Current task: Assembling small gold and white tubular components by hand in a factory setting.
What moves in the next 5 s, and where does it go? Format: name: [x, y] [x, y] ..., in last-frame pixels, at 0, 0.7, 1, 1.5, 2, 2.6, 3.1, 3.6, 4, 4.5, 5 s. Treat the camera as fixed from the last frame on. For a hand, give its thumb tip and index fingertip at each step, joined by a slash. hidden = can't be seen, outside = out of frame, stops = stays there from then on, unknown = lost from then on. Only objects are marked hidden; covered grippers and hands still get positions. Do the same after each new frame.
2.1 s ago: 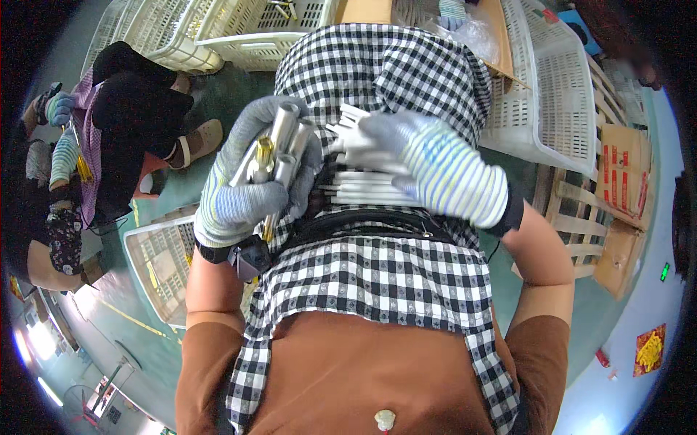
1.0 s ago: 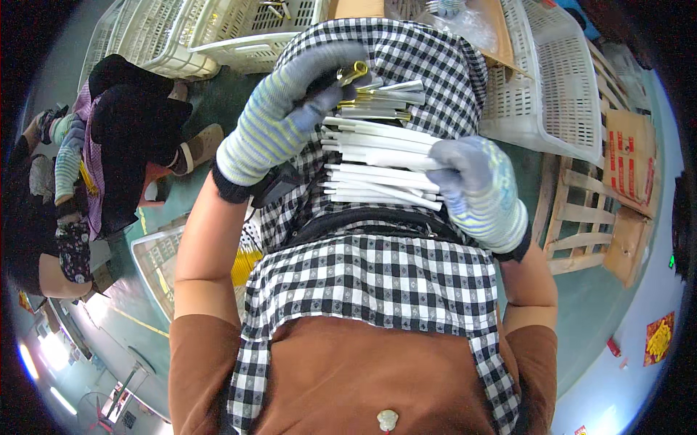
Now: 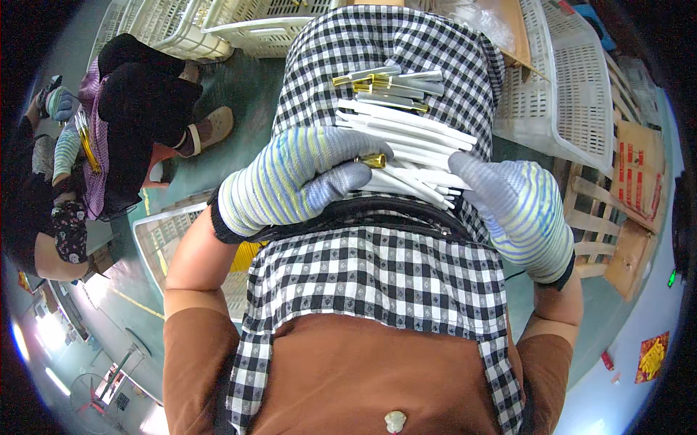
gold ferrule with clear cap: [362, 161] [367, 200] [371, 223] [340, 203] stops
white plastic handle: [433, 176] [417, 203] [408, 227] [422, 221] stops
gold ferrule with clear cap: hidden hidden hidden hidden [370, 76] [317, 135] [340, 198] [348, 218] [337, 209] stops
white plastic handle: hidden hidden hidden hidden [416, 148] [435, 166] [428, 209] [410, 215] [405, 224] stops
gold ferrule with clear cap: hidden hidden hidden hidden hidden hidden hidden hidden hidden [378, 66] [310, 150]
white plastic handle: hidden hidden hidden hidden hidden hidden hidden hidden [377, 162] [385, 160] [420, 169]
left hand: [367, 175]/[380, 150] [366, 211]/[380, 187] [354, 231]/[369, 216] [345, 128]/[362, 102] [356, 75]/[368, 58] [300, 143]/[314, 117] [354, 216]/[357, 188] [322, 214]/[332, 187] [375, 82]/[390, 62] [388, 83]/[401, 52] [290, 130]/[322, 145]
right hand: [475, 191]/[461, 160] [464, 220]/[440, 179] [425, 235]/[418, 221] [430, 161]/[430, 146] [458, 178]/[459, 151] [473, 191]/[475, 161] [455, 220]/[459, 199] [427, 217]/[439, 206] [414, 186]/[411, 170] [416, 186]/[409, 162] [467, 190]/[460, 164]

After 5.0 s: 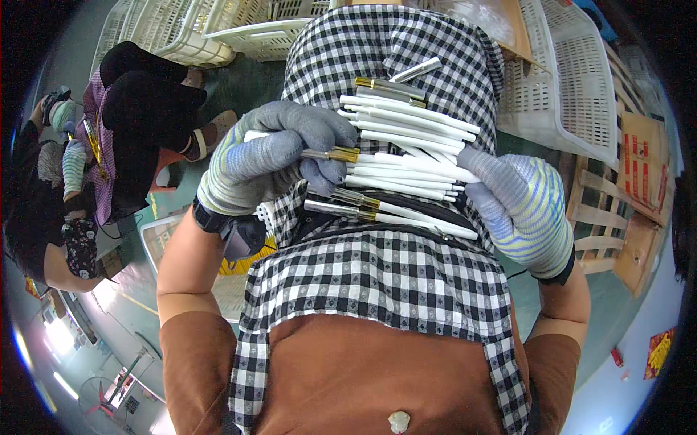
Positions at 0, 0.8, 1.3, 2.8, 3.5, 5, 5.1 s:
gold ferrule with clear cap: [309, 150] [337, 212] [356, 199] hidden hidden hidden hidden
white plastic handle: [423, 166] [436, 210] [417, 204] hidden hidden hidden hidden
gold ferrule with clear cap: [390, 87] [390, 87] [390, 87] [324, 163] [370, 175] hidden hidden
white plastic handle: hidden hidden hidden [434, 170] [445, 185] hidden hidden
left hand: [287, 131]/[321, 145] [339, 213]/[369, 207] [325, 213]/[322, 151] [299, 165]/[329, 192] [323, 180]/[348, 201] [375, 64]/[397, 51] [380, 63]/[405, 55]
right hand: [471, 186]/[463, 159] [464, 224]/[460, 198] [433, 216]/[438, 194] [474, 191]/[470, 161] [479, 203]/[476, 175] [432, 126]/[436, 104] [432, 127]/[434, 105]

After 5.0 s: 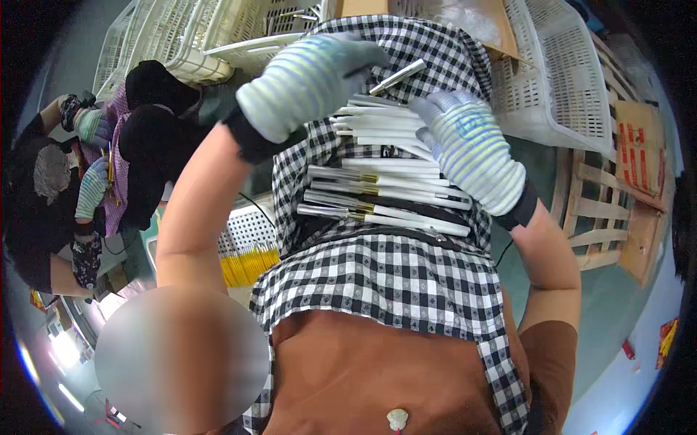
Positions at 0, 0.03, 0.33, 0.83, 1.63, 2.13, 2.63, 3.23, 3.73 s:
gold ferrule with clear cap: [397, 77] [397, 77] [378, 82] [344, 113] [353, 210] hidden hidden hidden hidden
white plastic handle: hidden hidden [386, 140] [419, 130] [392, 209] hidden hidden hidden hidden
gold ferrule with clear cap: [380, 102] [380, 102] [380, 102] [380, 102] [380, 102] [385, 99] [331, 97] [326, 176] [348, 222]
white plastic handle: hidden hidden hidden hidden [405, 151] [397, 150] [414, 176] [445, 185] [409, 221]
left hand: [362, 74]/[382, 60] [367, 73]/[390, 63] [382, 73]/[394, 62] [332, 129]/[347, 105] [331, 223]/[340, 195] [373, 106]/[387, 82] [335, 113]/[331, 87] [329, 199]/[324, 162] [334, 233]/[317, 214]
right hand: [421, 130]/[423, 108] [421, 131]/[421, 109] [419, 145]/[417, 124] [462, 162]/[456, 125] [416, 217]/[427, 206] [426, 168]/[423, 154] [460, 191]/[451, 168] [498, 206]/[487, 177] [443, 228]/[440, 220]

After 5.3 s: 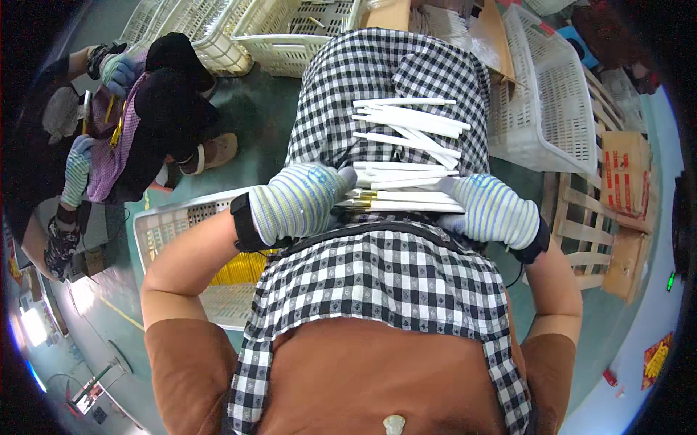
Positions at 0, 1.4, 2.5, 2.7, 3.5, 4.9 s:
bundle of white and gold brushes: [392, 200] [435, 64] [447, 41] [459, 70] [525, 146] [512, 150]
left hand: [332, 208]/[341, 182] [358, 84]/[401, 99] [395, 117]/[392, 114] [412, 134]/[416, 95] [320, 80]/[318, 36] [342, 69]/[326, 30]
right hand: [444, 218]/[442, 187] [402, 44]/[399, 51] [416, 41]/[405, 23] [460, 35]/[437, 28] [524, 148]/[532, 134] [517, 137]/[535, 145]

